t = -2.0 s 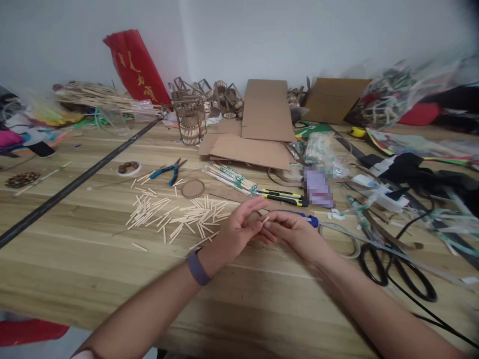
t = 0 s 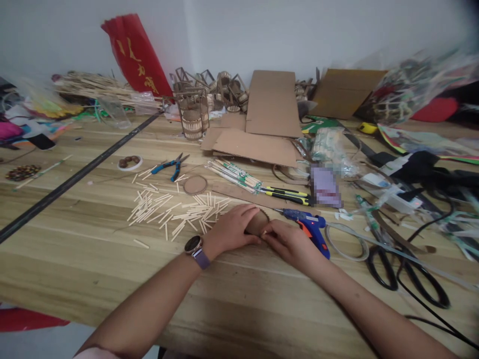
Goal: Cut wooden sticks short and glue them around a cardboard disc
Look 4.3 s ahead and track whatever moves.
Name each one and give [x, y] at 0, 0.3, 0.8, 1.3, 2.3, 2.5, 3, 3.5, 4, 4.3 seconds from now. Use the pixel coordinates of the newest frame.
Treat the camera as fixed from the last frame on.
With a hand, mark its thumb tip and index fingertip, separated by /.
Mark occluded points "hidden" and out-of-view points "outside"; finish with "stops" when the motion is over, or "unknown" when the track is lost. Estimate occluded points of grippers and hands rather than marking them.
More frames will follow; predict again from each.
rimmed cardboard disc: [257, 223] [257, 223] [256, 223] [256, 224] [252, 220] [252, 220] [252, 220] [253, 219] [256, 212] [256, 212]
short wooden stick: [265, 233] [264, 232] [263, 235] [264, 235] [260, 232] [260, 232] [260, 232] [262, 231] [257, 222] [257, 222]
bunch of short wooden sticks: [203, 212] [203, 212] [203, 212] [203, 212] [210, 221] [212, 224] [229, 248] [233, 254] [259, 275] [248, 274]
left hand: [261, 243]/[262, 211] [261, 243]/[263, 211] [262, 246]/[261, 211] [262, 246]/[262, 212] [238, 226]/[235, 199] [227, 235]/[229, 211] [231, 290]/[237, 243] [226, 286]/[232, 240] [267, 340]/[274, 269] [212, 307]/[210, 238]
right hand: [267, 236]/[264, 240] [266, 235]/[264, 241] [267, 234]/[262, 234] [265, 232]/[266, 236] [301, 229]/[308, 227] [313, 237]/[320, 233] [309, 229]/[316, 228] [269, 228]/[265, 229] [279, 232]/[272, 219] [260, 332]/[258, 250]

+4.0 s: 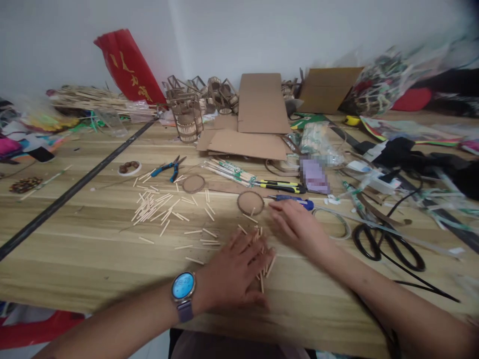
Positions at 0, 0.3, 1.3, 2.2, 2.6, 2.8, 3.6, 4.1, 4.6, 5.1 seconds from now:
blue hot glue gun: [301, 204] [301, 204] [301, 204] [302, 209] [315, 194] [305, 199] [293, 210] [290, 212] stops
left hand: [267, 312]/[270, 251] [217, 293]/[210, 231] [274, 270]/[260, 222] [249, 216]/[255, 186] [248, 216]/[252, 189] stops
right hand: [273, 218]/[266, 207] [262, 310]/[255, 236] [268, 255]/[267, 216] [303, 219]/[312, 226] [313, 210]/[312, 209] [301, 209]/[296, 211] [285, 222]/[283, 226] [283, 224]/[277, 223] [282, 224]/[279, 227] [282, 225]/[280, 230]

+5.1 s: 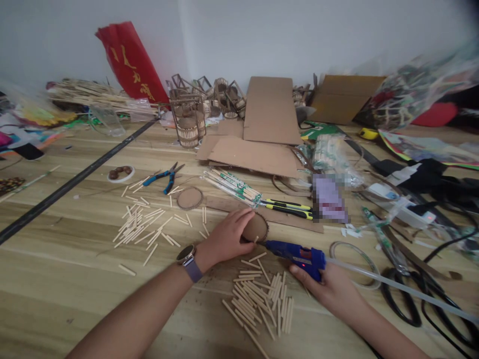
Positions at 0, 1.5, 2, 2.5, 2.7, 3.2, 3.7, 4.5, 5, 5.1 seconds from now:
blue hot glue gun: [305, 257] [326, 238] [319, 240] stops
short wooden stick: [305, 287] [305, 287] [301, 274] [297, 266] [295, 262] [292, 251] [270, 231] [260, 245] stops
right hand: [292, 263]/[287, 265] [326, 238]/[326, 249] [306, 276]/[300, 276] [304, 274]/[300, 278] [308, 270]/[306, 275] [300, 252]/[291, 256] [272, 235]/[265, 227] [265, 244]/[262, 247] stops

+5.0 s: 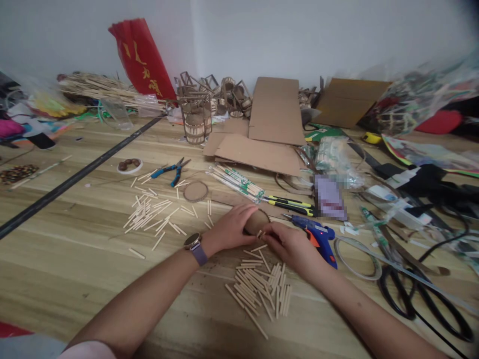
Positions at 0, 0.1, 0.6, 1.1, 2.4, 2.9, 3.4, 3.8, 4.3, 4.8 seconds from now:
blue hot glue gun: [317, 232] [317, 232] [317, 232] [317, 232] [317, 232] [317, 232] [318, 236] [320, 236] [323, 237] [306, 248]
short wooden stick: [263, 235] [263, 234] [263, 235] [263, 235] [263, 235] [262, 234] [260, 233] [259, 233] [257, 230] [255, 229]
right hand: [267, 236]/[261, 238] [267, 236]/[262, 239] [268, 235]/[264, 240] [267, 234]/[264, 239] [267, 234]/[265, 238] [269, 231]/[269, 224] [311, 243]/[331, 256] unknown

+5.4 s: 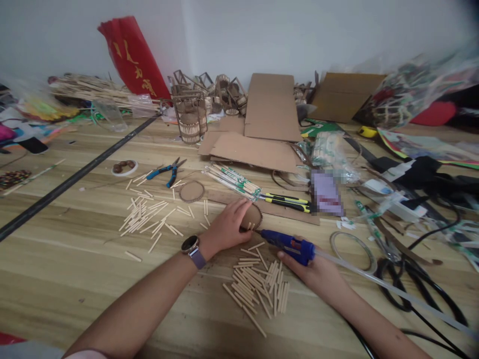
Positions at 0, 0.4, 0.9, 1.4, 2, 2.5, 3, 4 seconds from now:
blue hot glue gun: [293, 247] [293, 247] [293, 247] [293, 247] [293, 247] [293, 248] [295, 246] [317, 227]
right hand: [281, 250]/[279, 250] [280, 250]/[277, 248] [280, 249]/[278, 249] [280, 250]/[278, 249] [279, 250]/[277, 248] [279, 250]/[278, 247] [280, 249]/[277, 247] [316, 228]/[327, 249]

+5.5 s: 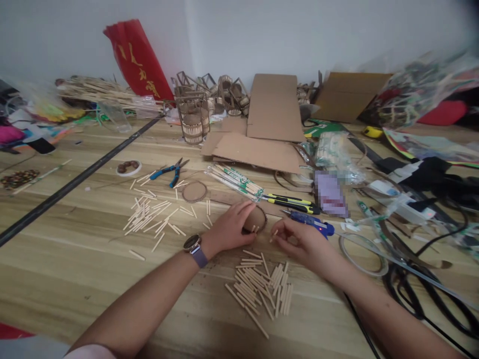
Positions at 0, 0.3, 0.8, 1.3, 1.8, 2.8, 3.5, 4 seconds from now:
short wooden stick: [275, 234] [266, 236] [261, 232] stops
right hand: [276, 237]/[274, 240] [268, 236]/[263, 237] [266, 232]/[260, 234] [266, 231]/[261, 235] [265, 231]/[262, 235] [264, 231]/[261, 234] [312, 229]/[318, 240] [279, 233]/[268, 225]

